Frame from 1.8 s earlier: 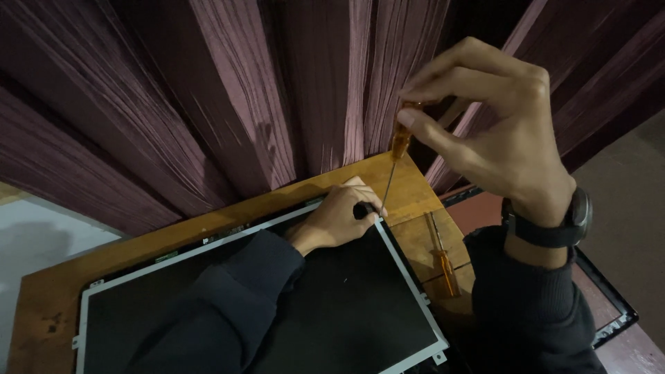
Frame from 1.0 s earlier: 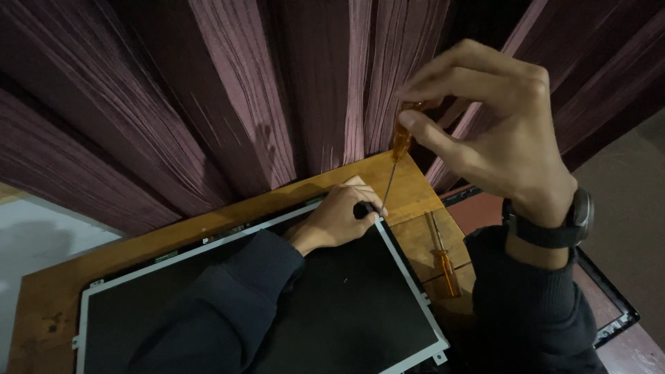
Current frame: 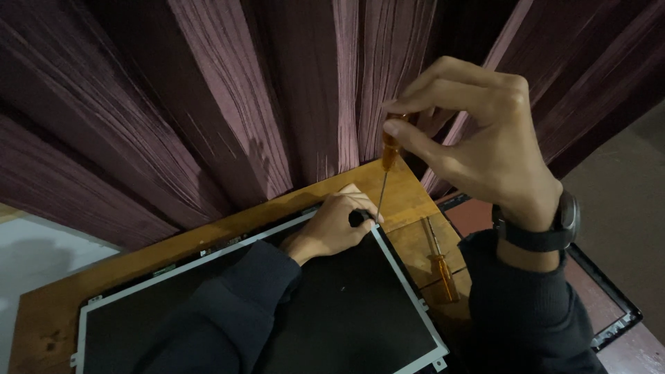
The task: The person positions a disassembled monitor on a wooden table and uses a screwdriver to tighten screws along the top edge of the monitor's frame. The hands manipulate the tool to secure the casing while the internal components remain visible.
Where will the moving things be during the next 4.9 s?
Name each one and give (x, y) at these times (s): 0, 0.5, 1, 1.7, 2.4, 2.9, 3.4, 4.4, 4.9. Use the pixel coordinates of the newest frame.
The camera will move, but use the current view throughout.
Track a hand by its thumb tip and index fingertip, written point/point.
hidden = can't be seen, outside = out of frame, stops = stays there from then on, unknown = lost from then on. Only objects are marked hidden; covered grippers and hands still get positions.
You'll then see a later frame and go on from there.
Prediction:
right hand: (384, 123)/(393, 112) (390, 120)/(391, 102) (399, 117)/(397, 105) (393, 116)/(398, 104) (381, 121)/(391, 109) stops

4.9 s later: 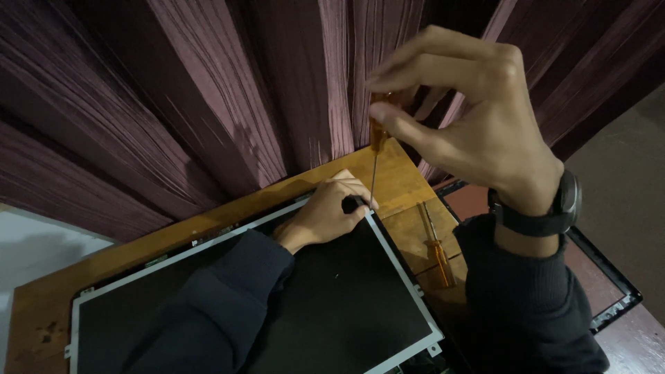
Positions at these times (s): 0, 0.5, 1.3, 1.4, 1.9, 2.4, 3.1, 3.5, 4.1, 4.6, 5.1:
right hand: (368, 105)/(374, 93) (372, 100)/(376, 91) (376, 95)/(375, 81) (379, 95)/(376, 83) (367, 101)/(373, 95) (371, 101)/(373, 82) stops

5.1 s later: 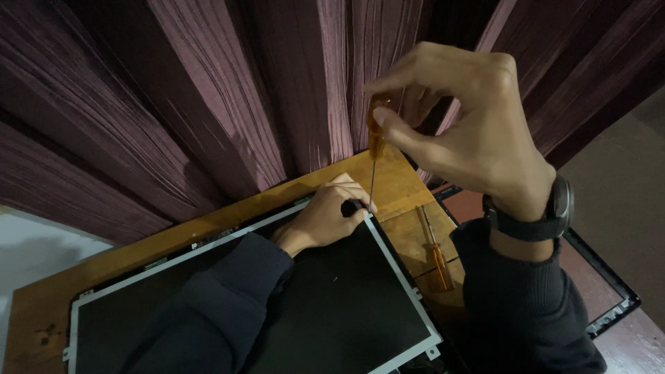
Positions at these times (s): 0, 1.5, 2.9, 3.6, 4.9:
right hand: (371, 105)/(368, 93) (363, 115)/(367, 104) (373, 108)/(372, 96) (362, 113)/(373, 108) (373, 106)/(371, 97)

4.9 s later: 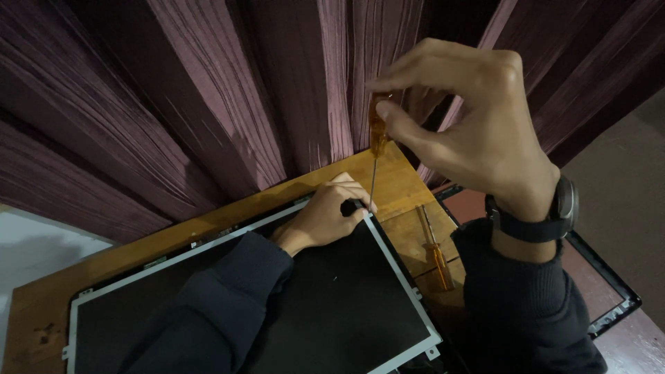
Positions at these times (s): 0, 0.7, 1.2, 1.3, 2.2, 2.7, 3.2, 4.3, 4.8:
right hand: (375, 101)/(373, 92) (363, 109)/(372, 99) (370, 105)/(378, 100) (378, 100)/(376, 89) (372, 102)/(373, 91) (373, 101)/(372, 95) (369, 104)/(374, 93) (375, 99)/(374, 88) (361, 116)/(374, 100)

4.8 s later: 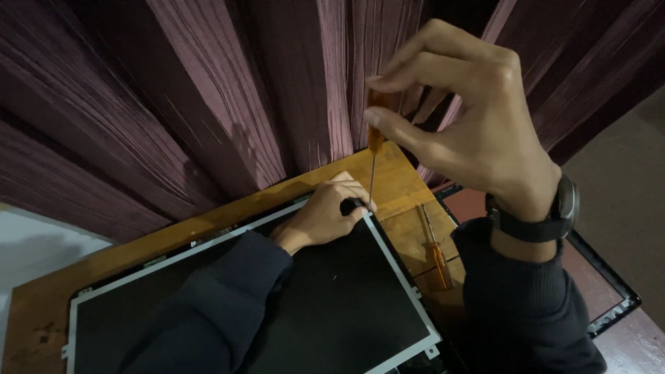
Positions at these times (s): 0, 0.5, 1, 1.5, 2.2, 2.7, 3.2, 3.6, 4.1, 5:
right hand: (362, 110)/(375, 94) (359, 116)/(379, 96) (368, 104)/(375, 97) (365, 105)/(376, 95) (371, 99)/(375, 91) (376, 95)/(376, 84) (381, 94)/(377, 81) (376, 96)/(379, 81) (373, 98)/(379, 76) (376, 102)/(373, 68)

